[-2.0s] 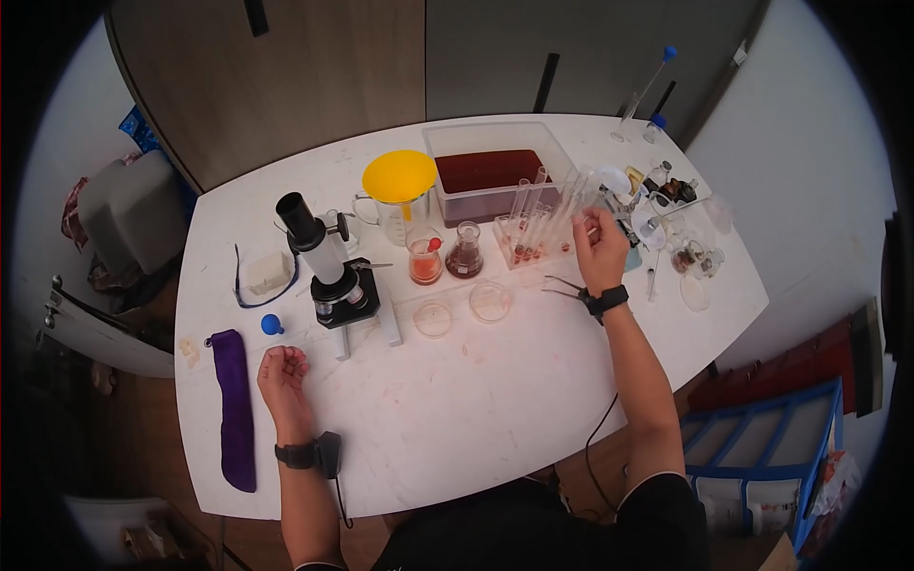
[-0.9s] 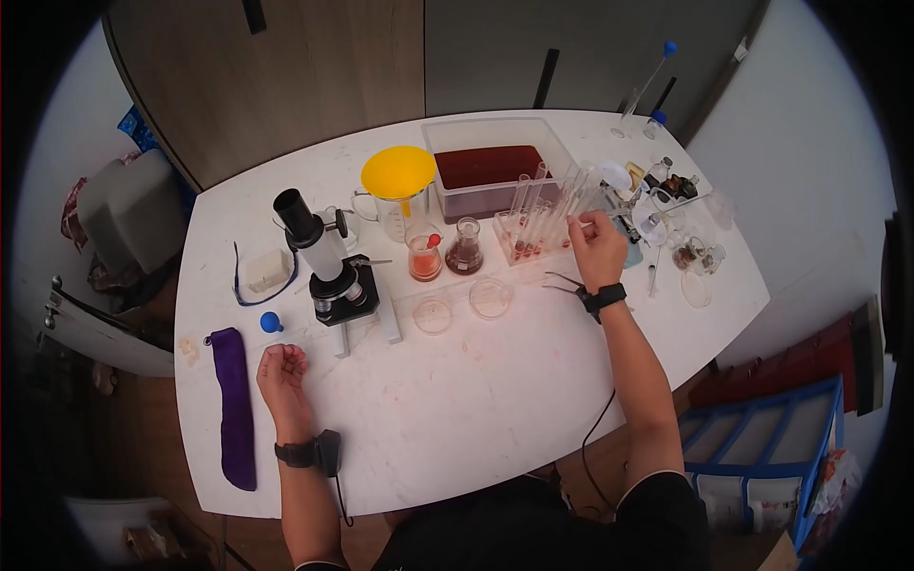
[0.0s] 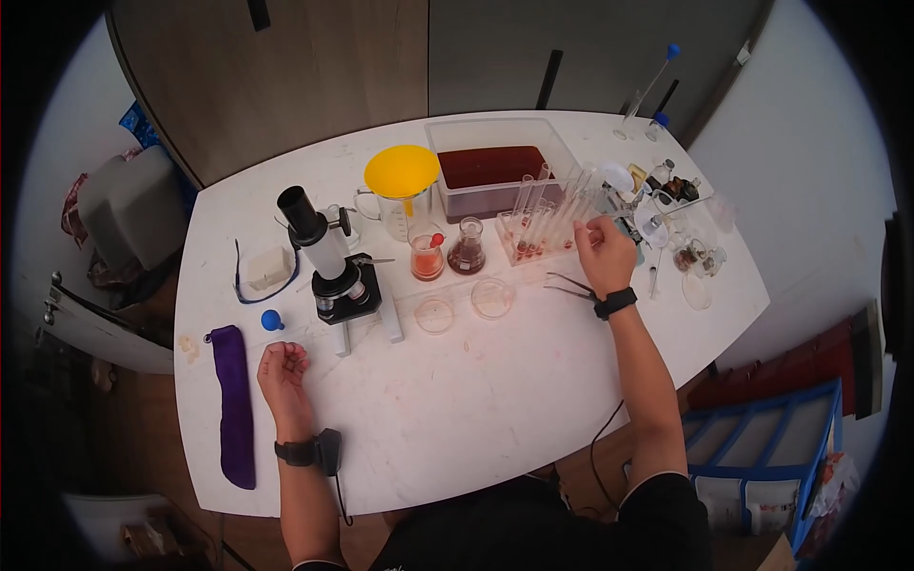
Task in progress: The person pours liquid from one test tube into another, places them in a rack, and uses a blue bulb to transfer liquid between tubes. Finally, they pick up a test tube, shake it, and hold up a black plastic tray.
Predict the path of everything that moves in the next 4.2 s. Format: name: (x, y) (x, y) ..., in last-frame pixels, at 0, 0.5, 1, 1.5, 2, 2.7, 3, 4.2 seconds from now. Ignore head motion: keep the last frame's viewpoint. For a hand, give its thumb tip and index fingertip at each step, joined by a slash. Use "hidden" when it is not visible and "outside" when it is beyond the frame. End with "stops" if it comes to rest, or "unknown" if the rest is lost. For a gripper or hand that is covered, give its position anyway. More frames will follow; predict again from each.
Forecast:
glass test tube with red liquid: (537, 218) (537, 218) (537, 218) (537, 218) (536, 217) (546, 198) (534, 262) (449, 354)
left hand: (274, 343)/(286, 349) (274, 343)/(287, 349) (274, 343)/(287, 349) (275, 343)/(287, 350) (275, 343)/(288, 349) (276, 343)/(289, 351) (267, 361)/(282, 367) (452, 361)/(451, 352)
right hand: (578, 225)/(591, 230) (599, 228)/(599, 226) (588, 216)/(582, 187) (543, 224)/(553, 196) (538, 221)/(548, 210) (564, 185)/(578, 179) (561, 254)/(580, 236) (505, 366)/(504, 333)

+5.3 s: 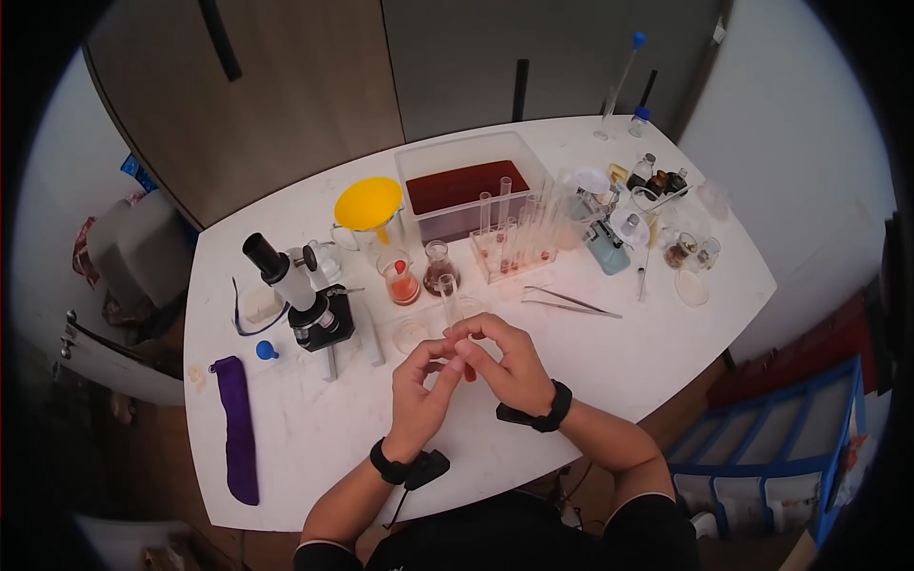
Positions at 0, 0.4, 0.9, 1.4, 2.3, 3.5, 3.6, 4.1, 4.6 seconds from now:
glass test tube with red liquid: (456, 321) (580, 264) (608, 227) (581, 223) (574, 230) stops
left hand: (455, 361)/(458, 351) (302, 393)/(301, 381) (283, 397)/(277, 389) (274, 384)/(275, 385) (268, 376)/(275, 382) (269, 376)/(276, 381) (269, 376)/(276, 381) (269, 376)/(276, 381) (280, 389)/(277, 383)
right hand: (464, 345)/(457, 339) (581, 275)/(569, 266) (619, 239)/(608, 235) (592, 240)/(590, 236) (586, 244)/(586, 237) (590, 242)/(589, 233) stops

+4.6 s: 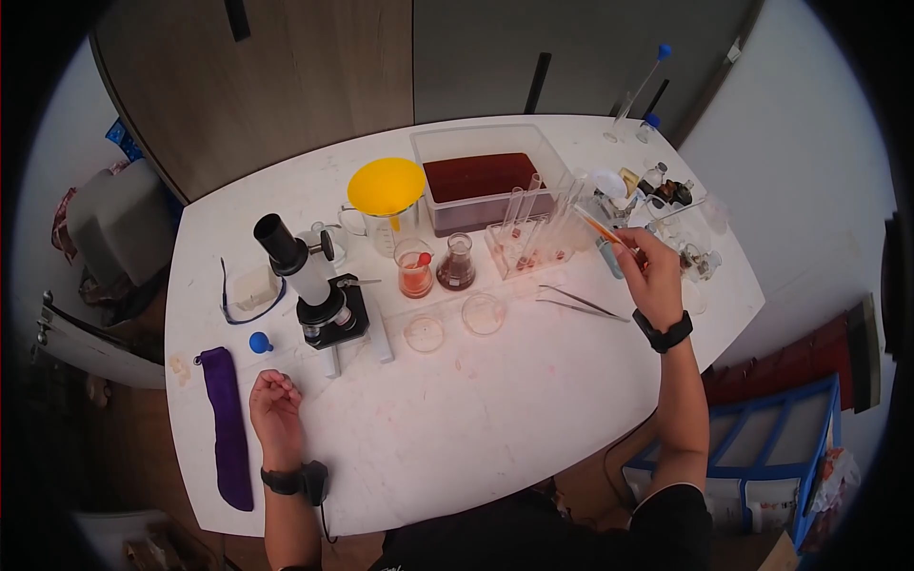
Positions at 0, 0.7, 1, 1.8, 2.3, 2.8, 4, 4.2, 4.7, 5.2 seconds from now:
left hand: (279, 388)/(276, 381) (278, 384)/(277, 384) (278, 385)/(277, 382) (273, 380)/(279, 382) (268, 377)/(277, 377) (262, 378)/(275, 377) (285, 388)/(279, 371) stops

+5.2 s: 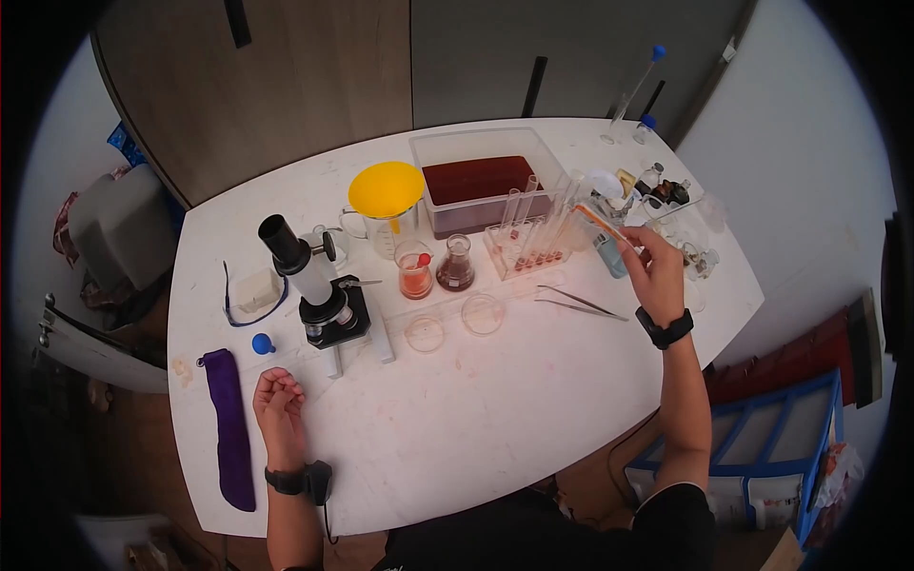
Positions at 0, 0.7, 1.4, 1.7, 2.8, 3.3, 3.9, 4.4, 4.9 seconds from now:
glass test tube with red liquid: (608, 228) (615, 227) (619, 235) (612, 237) (592, 239) (595, 237) (593, 235) stops
right hand: (623, 245)/(625, 234) (618, 245)/(617, 235) (624, 259)/(621, 248) (618, 260)/(616, 251) (602, 255)/(603, 243) (606, 252)/(606, 241) (607, 250)/(608, 238) stops

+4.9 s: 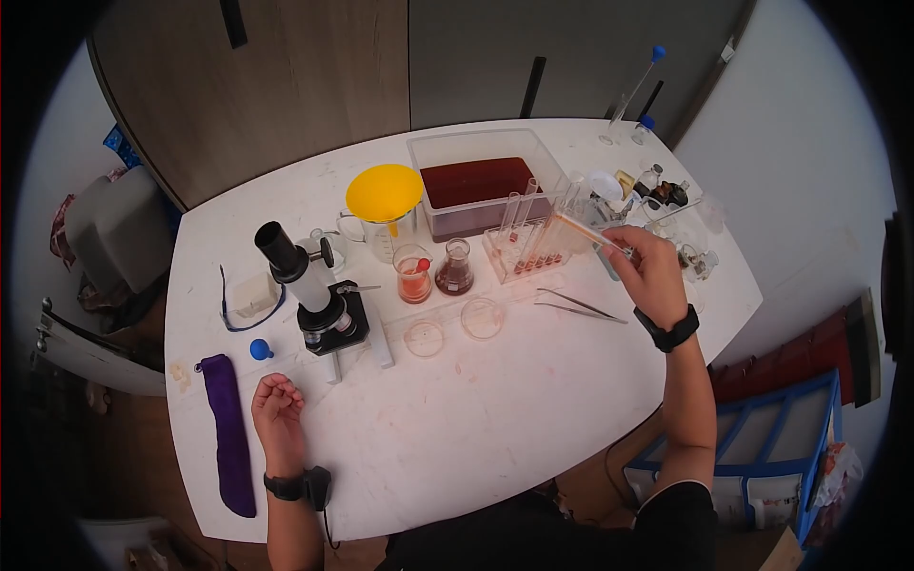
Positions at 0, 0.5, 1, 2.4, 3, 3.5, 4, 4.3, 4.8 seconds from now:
right hand: (611, 249)/(611, 237) (613, 245)/(613, 235) (613, 239)/(613, 228) (615, 231)/(613, 222) (613, 231)/(612, 219) (615, 230)/(613, 218) (617, 231)/(615, 219) (618, 231)/(616, 219) (618, 237)/(618, 227)

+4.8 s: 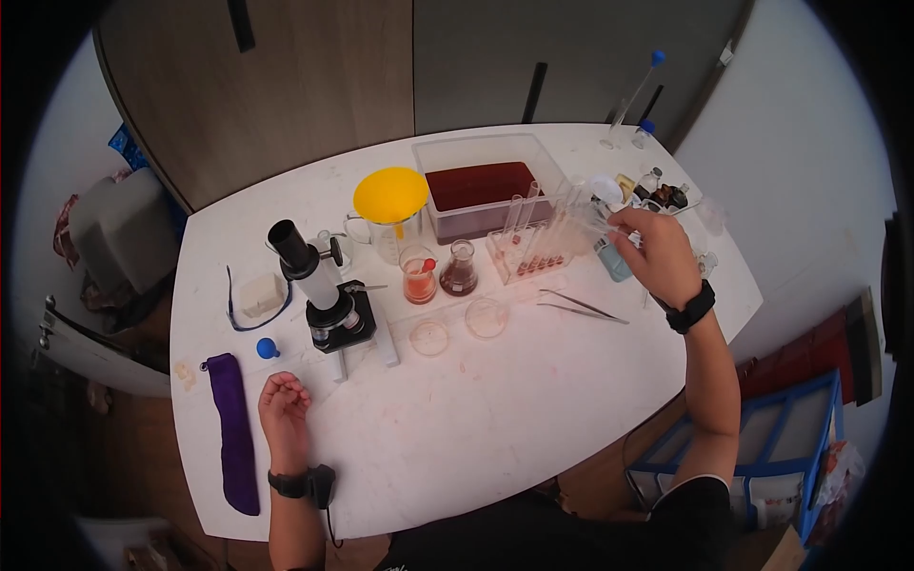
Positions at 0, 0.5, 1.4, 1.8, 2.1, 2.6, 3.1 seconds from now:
glass test tube with red liquid: (601, 230) (605, 232) (558, 273) (577, 257) (551, 241) (542, 238) (527, 232)
right hand: (618, 237)/(617, 227) (614, 240)/(615, 229) (556, 299)/(554, 290) (568, 282)/(570, 276) (535, 259)/(541, 256) (526, 252)/(535, 252) (516, 247)/(528, 250)

